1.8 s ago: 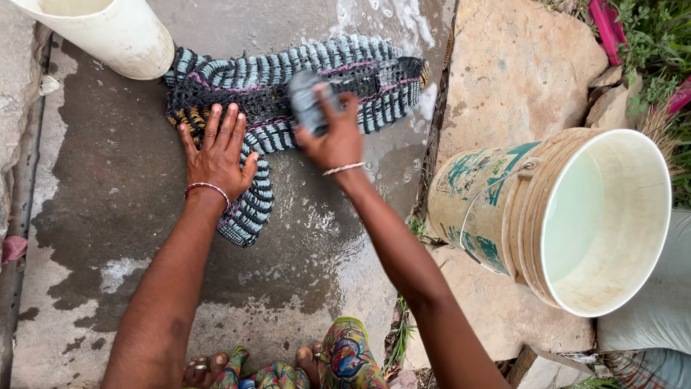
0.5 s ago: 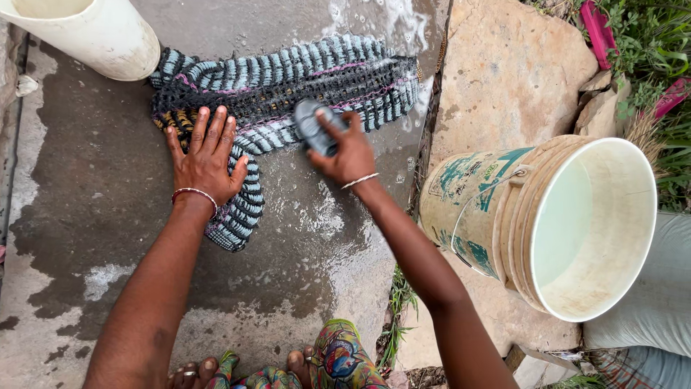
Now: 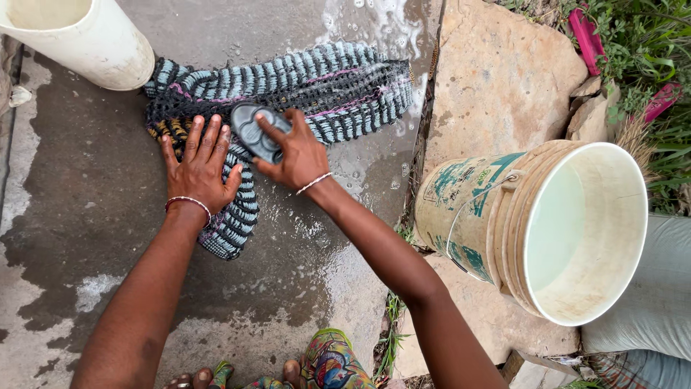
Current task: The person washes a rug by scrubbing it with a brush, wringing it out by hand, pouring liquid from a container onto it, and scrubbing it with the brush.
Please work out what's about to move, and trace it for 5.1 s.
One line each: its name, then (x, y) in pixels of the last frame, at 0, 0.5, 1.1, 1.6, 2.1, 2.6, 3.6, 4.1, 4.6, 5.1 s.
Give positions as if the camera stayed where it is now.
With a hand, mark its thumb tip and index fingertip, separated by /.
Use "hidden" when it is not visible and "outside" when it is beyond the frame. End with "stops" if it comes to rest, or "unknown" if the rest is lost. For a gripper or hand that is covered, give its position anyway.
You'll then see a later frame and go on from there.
gray oval scrub brush: (260, 132) (270, 127) (253, 142) (302, 95) (358, 76) (392, 60) (400, 68) (372, 90) (416, 90) (441, 70)
left hand: (238, 165)/(225, 128) (238, 159)/(227, 120) (239, 162)/(227, 122) (241, 161)/(228, 122) (241, 162)/(230, 123) (241, 165)/(230, 126) (236, 162)/(229, 122) (245, 166)/(236, 129) (266, 165)/(267, 156) (245, 142)/(228, 136)
right hand: (262, 166)/(262, 120) (271, 160)/(276, 115) (266, 163)/(268, 118) (296, 123)/(308, 81) (344, 100)/(366, 64) (375, 85)/(397, 52) (383, 88)/(405, 58) (365, 118)/(381, 83) (408, 88)/(423, 82) (435, 65)/(439, 67)

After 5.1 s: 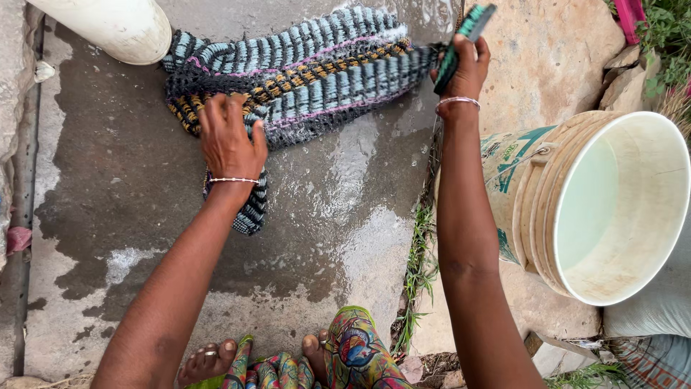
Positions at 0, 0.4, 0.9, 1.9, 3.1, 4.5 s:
gray oval scrub brush: (464, 45) (310, 95) (282, 114) (313, 87) (298, 119) (398, 40)
left hand: (258, 122)/(242, 116) (268, 157)/(263, 127) (264, 154)/(256, 125) (263, 152)/(258, 122) stops
right hand: (459, 40)/(462, 43) (313, 127)/(313, 95) (296, 137)/(299, 101) (309, 120)/(318, 84) (308, 148)/(305, 113) (381, 69)/(402, 40)

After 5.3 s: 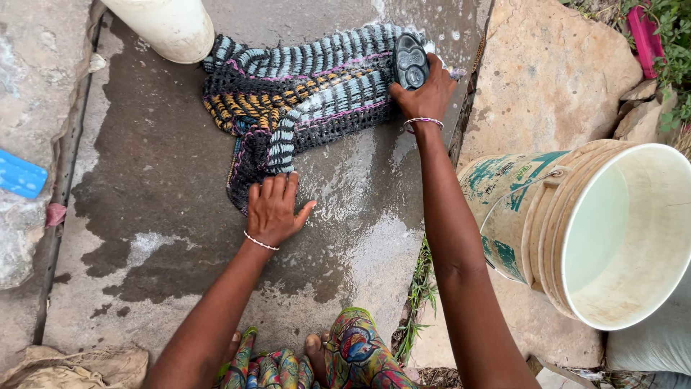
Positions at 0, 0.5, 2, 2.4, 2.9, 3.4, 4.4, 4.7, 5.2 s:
striped woven rug: (308, 99) (321, 109) (319, 90) (319, 90) (319, 90) (319, 90) (319, 90) (319, 90) (328, 83)
gray oval scrub brush: (410, 63) (532, 74) (358, 108) (292, 178) (343, 127) (395, 93) (427, 73) (301, 145) (423, 136)
left hand: (311, 202)/(292, 178) (286, 214)/(276, 199) (283, 185)/(254, 144) (284, 186)/(256, 144) (285, 184)/(259, 143) (287, 184)/(258, 143) (288, 185)/(260, 142) (288, 186)/(258, 142) (278, 179)/(274, 167)
right hand: (397, 90)/(434, 50) (502, 87)/(554, 84) (360, 138)/(367, 100) (312, 189)/(315, 152) (343, 155)/(356, 120) (384, 124)/(405, 95) (408, 104)/(431, 78) (311, 176)/(313, 139) (404, 155)/(437, 125)

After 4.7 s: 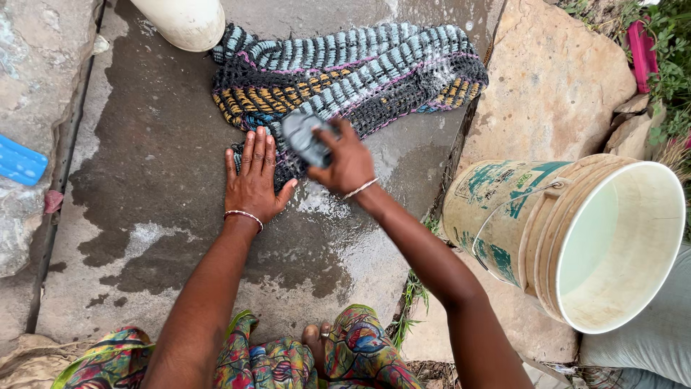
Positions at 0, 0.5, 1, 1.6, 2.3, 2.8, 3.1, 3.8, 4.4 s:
striped woven rug: (335, 84) (340, 80) (345, 111) (371, 117) (316, 122) (302, 119) stops
gray oval scrub brush: (309, 139) (430, 138) (422, 159) (419, 163) (418, 169) (405, 74) (281, 161) (354, 91) (378, 70)
left hand: (293, 180)/(266, 134) (284, 172)/(280, 159) (269, 209)/(284, 200) (355, 95)/(358, 66) (261, 173)/(252, 161) (275, 180)/(250, 117) (273, 183)/(250, 118) (275, 185)/(251, 122) (275, 185)/(251, 124)
right hand: (317, 171)/(321, 134) (410, 155)/(446, 128) (403, 176)/(435, 148) (399, 181)/(431, 153) (396, 181)/(428, 163) (385, 100)/(410, 67) (303, 171)/(296, 129) (346, 125)/(359, 86) (358, 101)/(382, 70)

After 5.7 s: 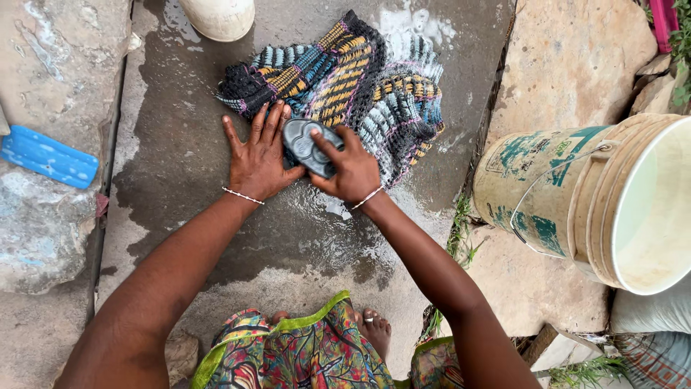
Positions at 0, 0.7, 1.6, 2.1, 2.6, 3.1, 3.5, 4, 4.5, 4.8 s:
striped woven rug: (340, 97) (332, 110) (428, 54) (383, 67) (384, 96) (380, 94) (383, 107) (378, 103) (377, 119) (382, 118)
gray oval scrub brush: (313, 147) (356, 27) (455, 103) (516, 149) (371, 154) (422, 181) (462, 156) (431, 169) (431, 189) (468, 118)
left hand: (311, 166)/(284, 108) (247, 102)/(232, 70) outside (330, 158)/(332, 117) (313, 159)/(305, 145) (273, 169)/(276, 146) (274, 186)/(282, 159) (261, 186)/(271, 178) (267, 230)/(280, 225) (254, 190)/(262, 173)
right hand: (313, 174)/(311, 132) (351, 52)/(387, 30) unknown

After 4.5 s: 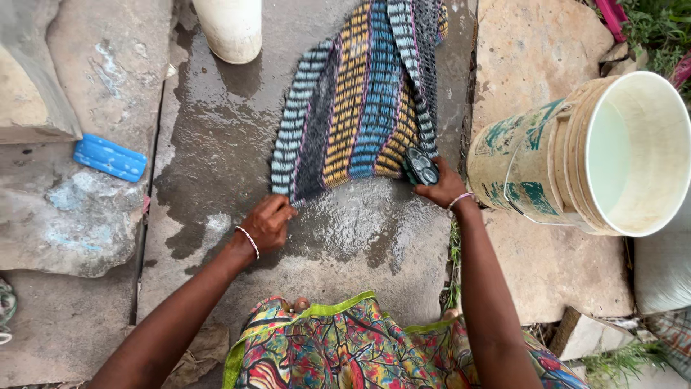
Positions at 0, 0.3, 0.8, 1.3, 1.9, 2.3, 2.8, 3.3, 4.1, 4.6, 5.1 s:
gray oval scrub brush: (421, 168) (435, 92) (428, 111) (370, 127) (387, 120) (287, 174) (311, 154) (357, 127) (321, 157) (295, 175) (305, 157)
left hand: (281, 215)/(291, 209) (266, 178)/(272, 163) (287, 192)/(282, 162) (285, 193)/(281, 161) stops
right hand: (418, 188)/(436, 156) (413, 117)/(448, 89) (410, 131)/(435, 105) (362, 156)/(375, 123) (374, 148)/(388, 116) (306, 190)/(310, 150) (321, 174)/(333, 137) (351, 153)/(371, 119) (333, 180)/(338, 144) (309, 198)/(311, 157) (313, 180)/(323, 142)

